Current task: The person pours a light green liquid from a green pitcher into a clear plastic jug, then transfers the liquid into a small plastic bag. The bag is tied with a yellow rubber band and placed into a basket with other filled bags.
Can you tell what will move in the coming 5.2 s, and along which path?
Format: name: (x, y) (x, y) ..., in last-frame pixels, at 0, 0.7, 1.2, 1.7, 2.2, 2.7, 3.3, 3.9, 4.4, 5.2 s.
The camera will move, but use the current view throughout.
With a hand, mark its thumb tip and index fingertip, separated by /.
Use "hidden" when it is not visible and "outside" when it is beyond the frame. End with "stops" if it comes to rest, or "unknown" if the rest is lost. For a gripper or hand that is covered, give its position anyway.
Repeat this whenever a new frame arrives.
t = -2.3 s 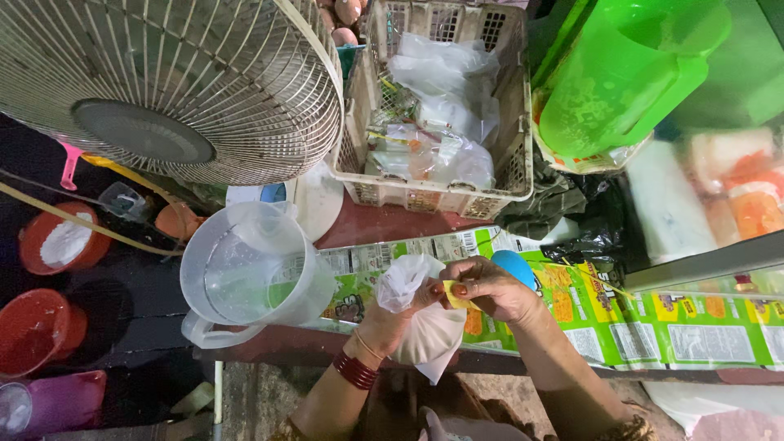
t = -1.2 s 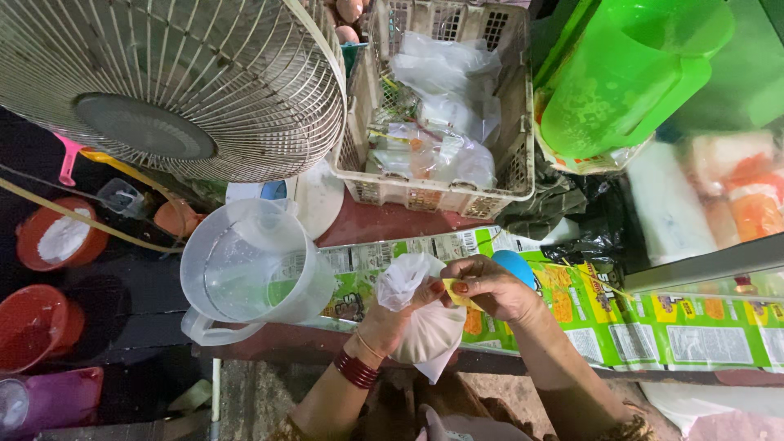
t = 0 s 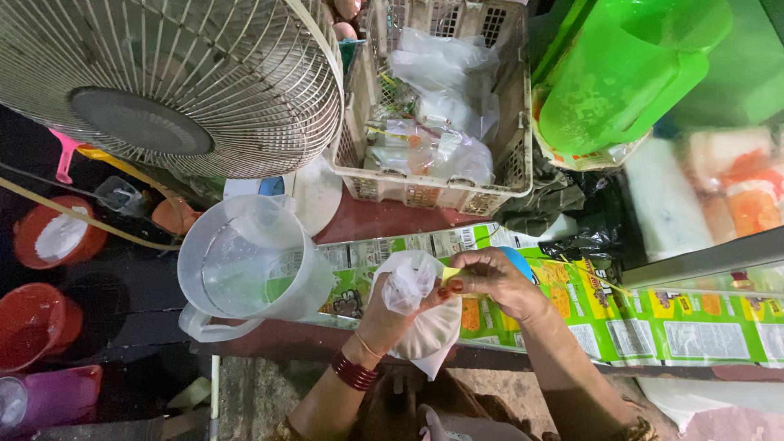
wide yellow plastic strip: (450, 277) (453, 288) (453, 289) (453, 294) (453, 296) (451, 294) (449, 295) (449, 292) (445, 288) hidden
right hand: (453, 286)/(452, 279) (454, 295)/(448, 284) (455, 298)/(449, 290) (456, 303)/(447, 296) (453, 303)/(447, 298) (448, 303)/(437, 295) (447, 303)/(444, 298) (447, 301)/(438, 293) (448, 291)/(441, 275) (453, 292)/(442, 281)

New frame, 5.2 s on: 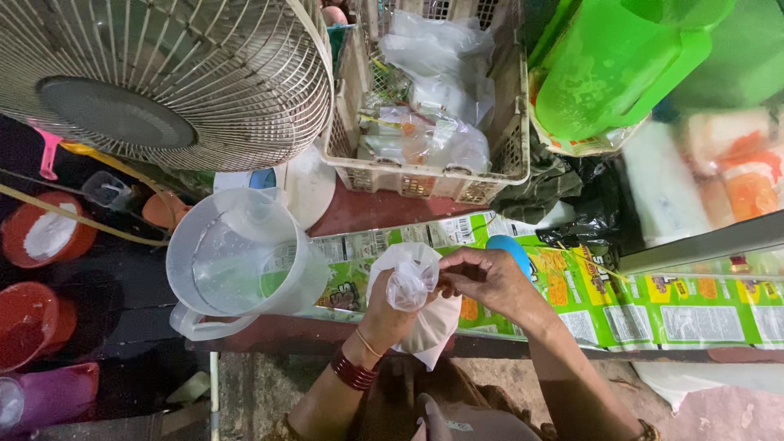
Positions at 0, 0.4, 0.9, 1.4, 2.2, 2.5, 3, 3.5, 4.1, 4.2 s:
wide yellow plastic strip: hidden hidden (454, 285) (433, 253) (463, 272) (464, 269) (464, 269) (444, 274) (435, 265) (437, 268)
left hand: (438, 293)/(435, 279) (435, 292)/(416, 268) (431, 288)/(424, 262) (426, 278)/(430, 257) (428, 285)/(423, 274) (422, 286)/(408, 265) (427, 285)/(426, 273) (429, 270)/(419, 263) (417, 273)/(412, 264) (418, 275)/(415, 263)
right hand: (450, 281)/(439, 270) (447, 280)/(444, 271) (462, 285)/(447, 262) (442, 274)/(445, 264) (440, 273)/(440, 263) (448, 265)/(444, 263) (445, 265)/(440, 257) (450, 261)/(446, 263) (443, 262)/(441, 262) (442, 261)/(441, 262)

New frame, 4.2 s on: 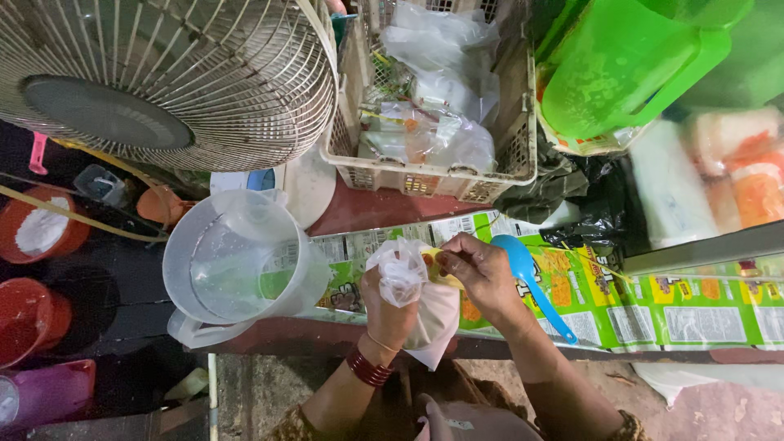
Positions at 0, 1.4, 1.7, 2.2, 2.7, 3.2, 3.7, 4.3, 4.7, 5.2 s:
filled white plastic bag: (430, 312) (420, 307) (426, 305) (424, 304) (425, 302) (426, 300) (428, 309) (430, 290) (421, 284) (441, 313)
wide yellow plastic strip: (441, 269) (487, 268) (490, 232) (501, 126) (399, 104) stops
thin yellow plastic tie: hidden (424, 258) (456, 252) hidden hidden (418, 214) (402, 226) (424, 220) (465, 263) (454, 278)
left hand: (420, 274)/(417, 262) (402, 261)/(407, 249) (418, 262)/(418, 258) (404, 270)/(413, 252) (405, 268)/(412, 247) (427, 257)/(421, 254) (422, 257)/(427, 247) (410, 273)/(412, 238) (427, 327)/(424, 286) (446, 318)/(444, 300)
right hand: (444, 260)/(444, 261) (740, 350)/(764, 340) (544, 303)/(560, 264) (516, 140)/(520, 123) (430, 228)/(413, 197) (445, 225)/(439, 189) (438, 279)/(437, 276) (368, 316)/(349, 327) (353, 306)/(335, 326) (392, 268)/(384, 258)

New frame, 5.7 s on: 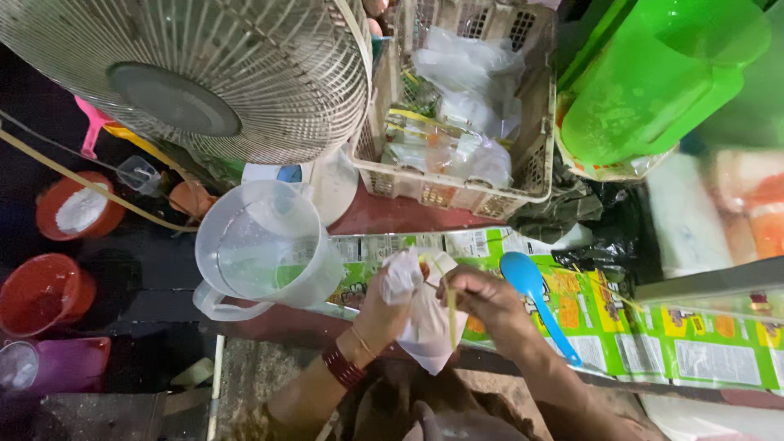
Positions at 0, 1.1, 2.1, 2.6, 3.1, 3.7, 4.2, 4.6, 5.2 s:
filled white plastic bag: (425, 316) (440, 307) (438, 312) (435, 288) (434, 302) (440, 308) (442, 292) (435, 304) (435, 305)
thin yellow plastic tie: (450, 306) (391, 272) (455, 246) (489, 280) (439, 244) (482, 280) (442, 259) (411, 242) (458, 263)
left hand: (420, 293)/(420, 259) (454, 319)/(461, 311) (431, 291)/(432, 285) (445, 310)/(457, 286) (451, 328)/(466, 321) (448, 325)/(456, 294) (451, 280)/(454, 270) (434, 320)/(447, 306) (440, 344)/(459, 315)
right hand: (448, 300)/(441, 301) (413, 266)/(416, 268) (479, 270)/(476, 275) (413, 386)/(395, 373) (434, 274)/(423, 264) (476, 266)/(467, 262) (419, 377)/(399, 352) (466, 284)/(453, 270) (463, 274)/(461, 285)

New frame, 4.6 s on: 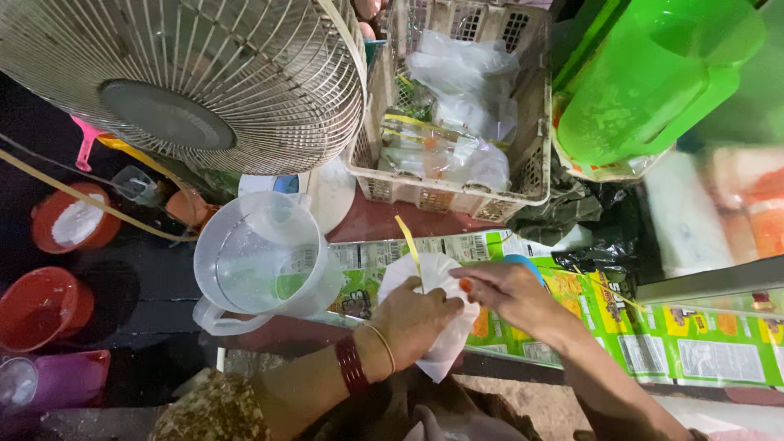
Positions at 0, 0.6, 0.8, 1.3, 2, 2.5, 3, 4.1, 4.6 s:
thin yellow plastic tie: (410, 247) (458, 266) (487, 298) (432, 248) (431, 247) (444, 295) hidden (464, 322) (457, 318)
left hand: (436, 325)/(448, 311) (443, 349)/(461, 319) (456, 334)/(459, 315) (435, 300)/(440, 289) (428, 298)/(429, 283) (441, 310)/(444, 294) (444, 330)/(444, 304) (452, 324)/(462, 308) (458, 326)/(462, 308)
right hand: (467, 288)/(454, 274) (463, 278)/(462, 288) (472, 283)/(467, 282) (468, 284)/(459, 264) (466, 281)/(458, 284) (443, 313)/(449, 311) (459, 320)/(448, 310) (483, 332)/(449, 317) (474, 326)/(454, 318)

